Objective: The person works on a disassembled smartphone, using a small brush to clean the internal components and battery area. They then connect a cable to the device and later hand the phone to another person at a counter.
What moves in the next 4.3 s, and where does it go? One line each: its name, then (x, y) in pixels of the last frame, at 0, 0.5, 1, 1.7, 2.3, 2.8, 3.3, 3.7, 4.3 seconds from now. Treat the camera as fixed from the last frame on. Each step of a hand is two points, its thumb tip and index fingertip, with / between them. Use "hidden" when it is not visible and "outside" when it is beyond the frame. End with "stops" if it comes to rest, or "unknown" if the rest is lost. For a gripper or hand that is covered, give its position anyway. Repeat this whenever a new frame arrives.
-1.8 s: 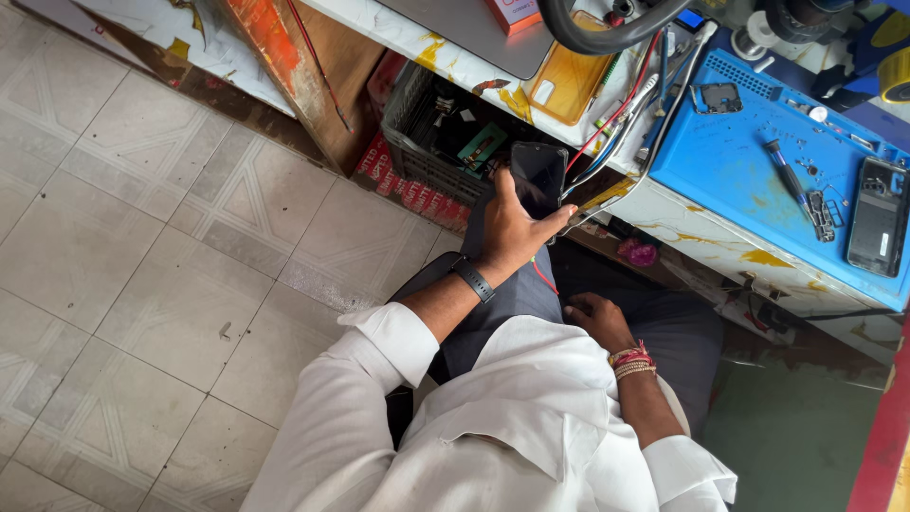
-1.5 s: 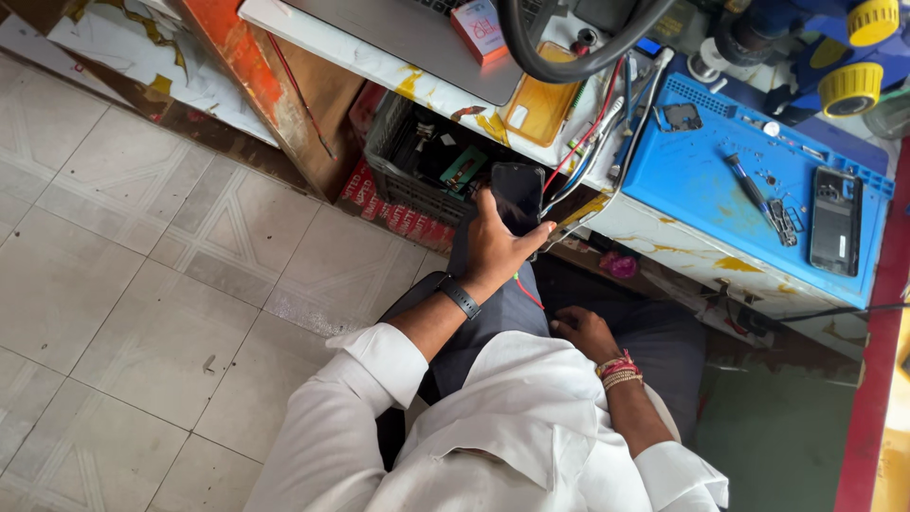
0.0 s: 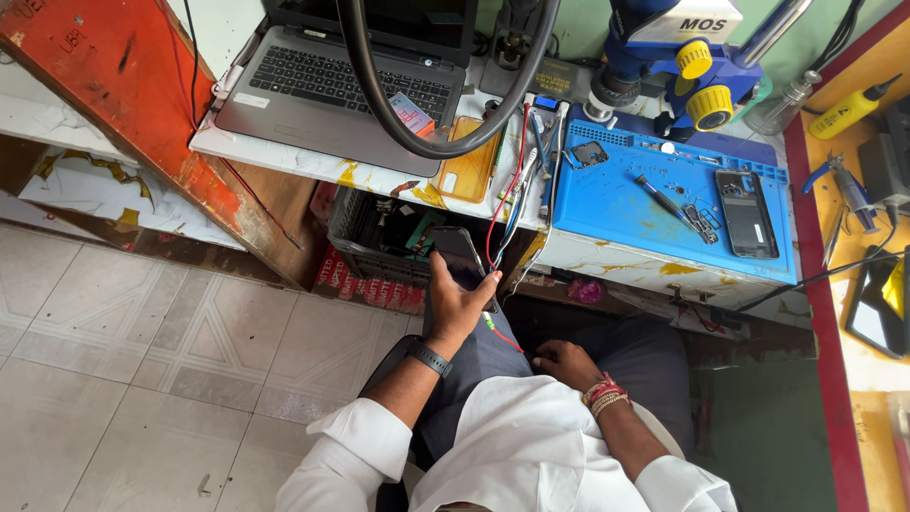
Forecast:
opened smartphone: (461, 260) (464, 268) (463, 264) (469, 261) (469, 265) (481, 277) (463, 285) stops
red charging cable with green plug: (491, 242) (484, 236) (483, 226) (484, 221) (485, 224) (485, 221) (477, 252) (480, 247) (510, 283)
left hand: (497, 273)/(459, 253) (497, 280)/(450, 249) (495, 279)/(445, 249) (500, 282)/(455, 257) (504, 288)/(456, 256) (479, 270)/(486, 265) (438, 263)/(472, 280) (427, 264)/(479, 274) (419, 255)/(491, 260)

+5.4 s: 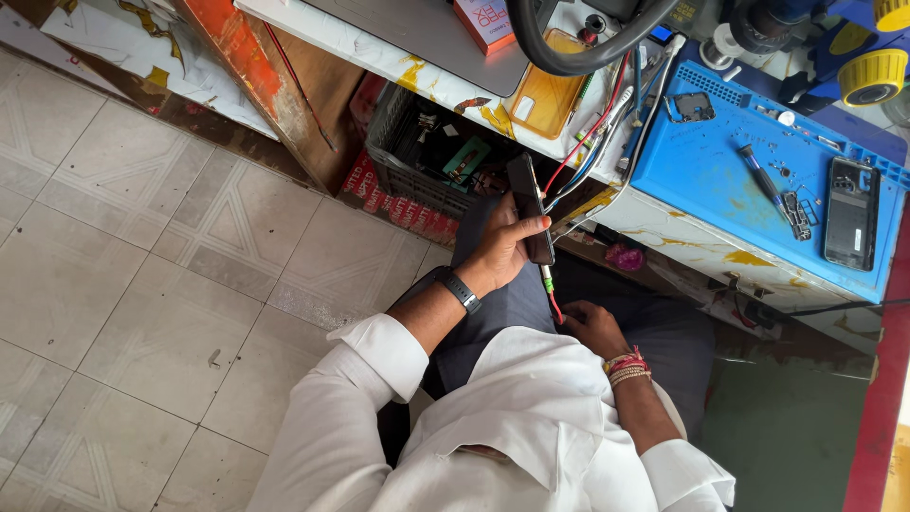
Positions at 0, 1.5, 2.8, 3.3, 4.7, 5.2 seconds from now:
opened smartphone: (530, 208) (528, 211) (522, 209) (511, 215) (522, 219) (524, 220)
red charging cable with green plug: (553, 178) (548, 180) (547, 184) (550, 178) (571, 258) (573, 258)
left hand: (544, 220)/(538, 196) (541, 214)/(544, 196) (532, 204)/(541, 197) (484, 186)/(544, 195) (484, 179)/(565, 186) (485, 179)/(566, 191)

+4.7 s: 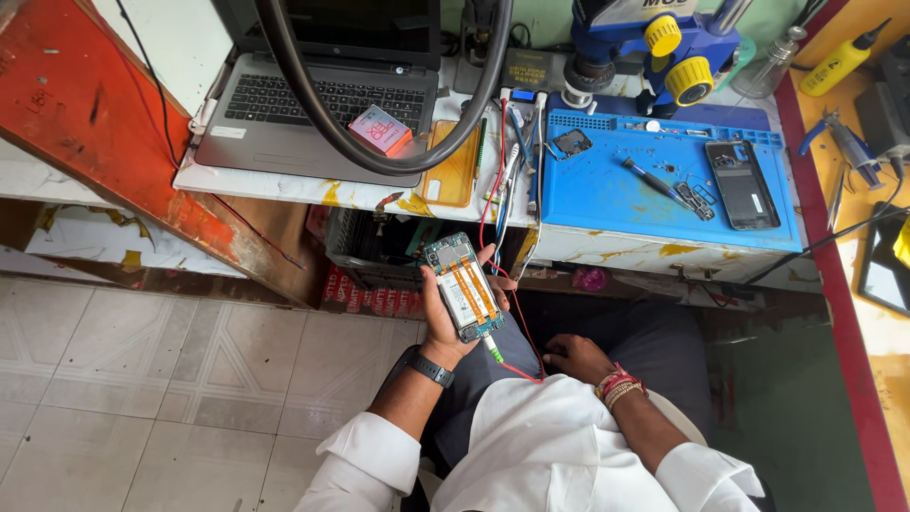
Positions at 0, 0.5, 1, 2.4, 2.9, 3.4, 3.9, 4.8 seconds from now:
opened smartphone: (464, 287) (465, 287) (463, 286) (469, 288) (465, 288) (472, 295) (492, 287) (526, 292)
red charging cable with green plug: (519, 306) (521, 305) (515, 316) (530, 272) (522, 258) (512, 262) (525, 249) (471, 259)
left hand: (414, 267)/(492, 244) (416, 267)/(494, 248) (413, 270)/(493, 249) (433, 282)/(489, 259) (430, 287)/(480, 258) (444, 283)/(487, 264) (468, 277)/(506, 263) (490, 273)/(554, 258)
right hand: (547, 358)/(550, 346) (548, 358)/(550, 347) (545, 357)/(547, 345) (553, 339)/(553, 336) (509, 354)/(520, 331) (507, 346)/(512, 334) (529, 339)/(535, 328) (563, 342)/(570, 334)

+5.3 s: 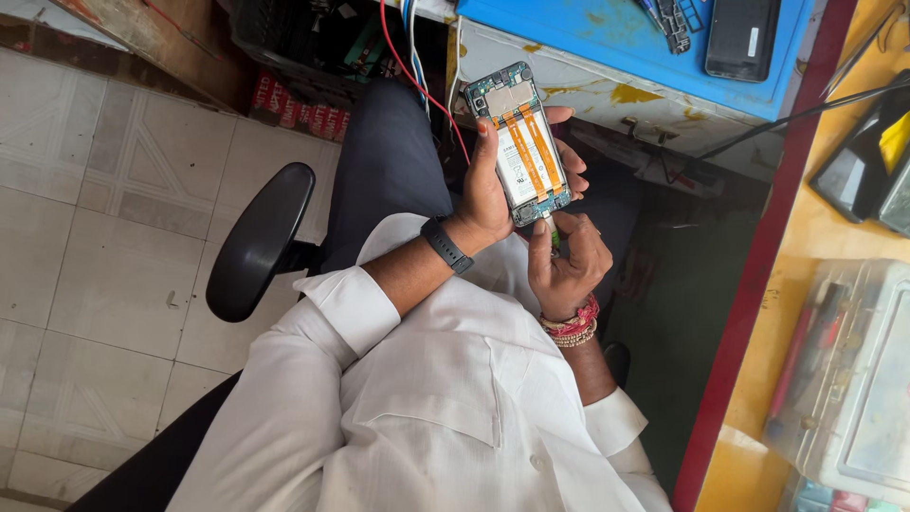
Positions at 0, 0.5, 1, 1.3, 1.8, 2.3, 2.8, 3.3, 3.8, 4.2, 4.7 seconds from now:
opened smartphone: (519, 145) (517, 154) (513, 154) (509, 161) (507, 162) (507, 164) (512, 174) (515, 172) (516, 159) (514, 153) (510, 152)
red charging cable with green plug: (427, 97) (434, 85) (425, 74) (427, 76) (425, 78) (413, 74) (413, 90) (412, 90) (429, 83) (430, 77) (423, 75)
left hand: (471, 122)/(564, 112) (471, 128)/(557, 121) (476, 135)/(548, 127) (471, 132)/(537, 133) (470, 135)/(537, 134) (456, 143)/(543, 128) (460, 153)/(548, 143) (466, 152)/(549, 145) (465, 146)/(551, 138) (464, 136)/(550, 132) (458, 134)/(548, 129)
right hand: (542, 219)/(552, 221) (544, 222)/(556, 228) (541, 221)/(552, 226) (538, 222)/(549, 227) (539, 222)/(548, 227) (536, 229)/(544, 233) (538, 237)/(551, 244) (539, 237)/(551, 245) (537, 227)/(549, 234) stops

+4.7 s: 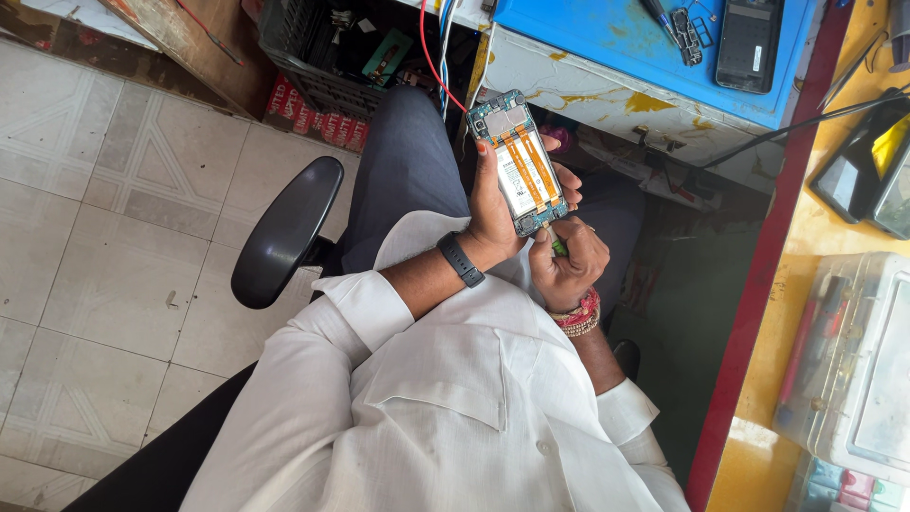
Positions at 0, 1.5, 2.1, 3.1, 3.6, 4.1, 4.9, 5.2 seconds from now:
opened smartphone: (518, 162) (527, 207) (466, 133) (417, 111) (420, 110) (419, 112) (425, 109) (430, 108)
red charging cable with green plug: (441, 85) (473, 134) (464, 99) (497, 173) stops
left hand: (469, 143)/(553, 142) (504, 185)/(555, 214) (434, 123)/(507, 135) (385, 107)/(463, 109) (385, 107)/(462, 111) (386, 105)/(463, 110) (389, 102)/(468, 110) (393, 96)/(470, 107)
right hand: (542, 227)/(553, 235) (622, 243)/(649, 220) (594, 231)/(611, 224) outside outside (541, 17)/(563, 12) (523, 55)/(525, 45) (533, 37)/(537, 22)

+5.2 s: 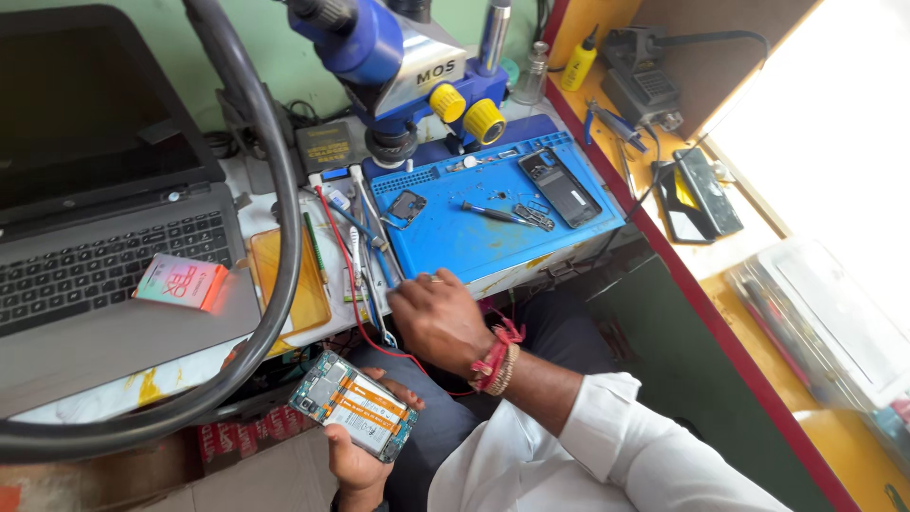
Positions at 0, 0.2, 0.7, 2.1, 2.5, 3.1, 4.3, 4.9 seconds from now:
opened smartphone: (354, 407) (356, 410) (394, 422) (374, 401) (313, 419) (305, 436) (313, 431) (312, 432)
small blue brush: (384, 253) (420, 288) (431, 373) (420, 374) (352, 384) (341, 407) stops
yellow squeeze bottle: (579, 64) (579, 64) (579, 64) (614, 74) (535, 236) (457, 369) (450, 375) (450, 376)
left hand: (324, 431)/(380, 372) (344, 434)/(383, 378) (378, 446)/(419, 383) (350, 418)/(390, 370) (292, 448)/(331, 376) (295, 458)/(316, 387) (305, 446)/(322, 384) (305, 448)/(326, 382)
right hand: (398, 312)/(393, 302) (453, 295)/(446, 289) (479, 376)/(476, 373) (604, 68)/(637, 39) (544, 244)/(561, 210) (439, 390)/(437, 353) (434, 396)/(428, 358) (433, 396)/(428, 359)

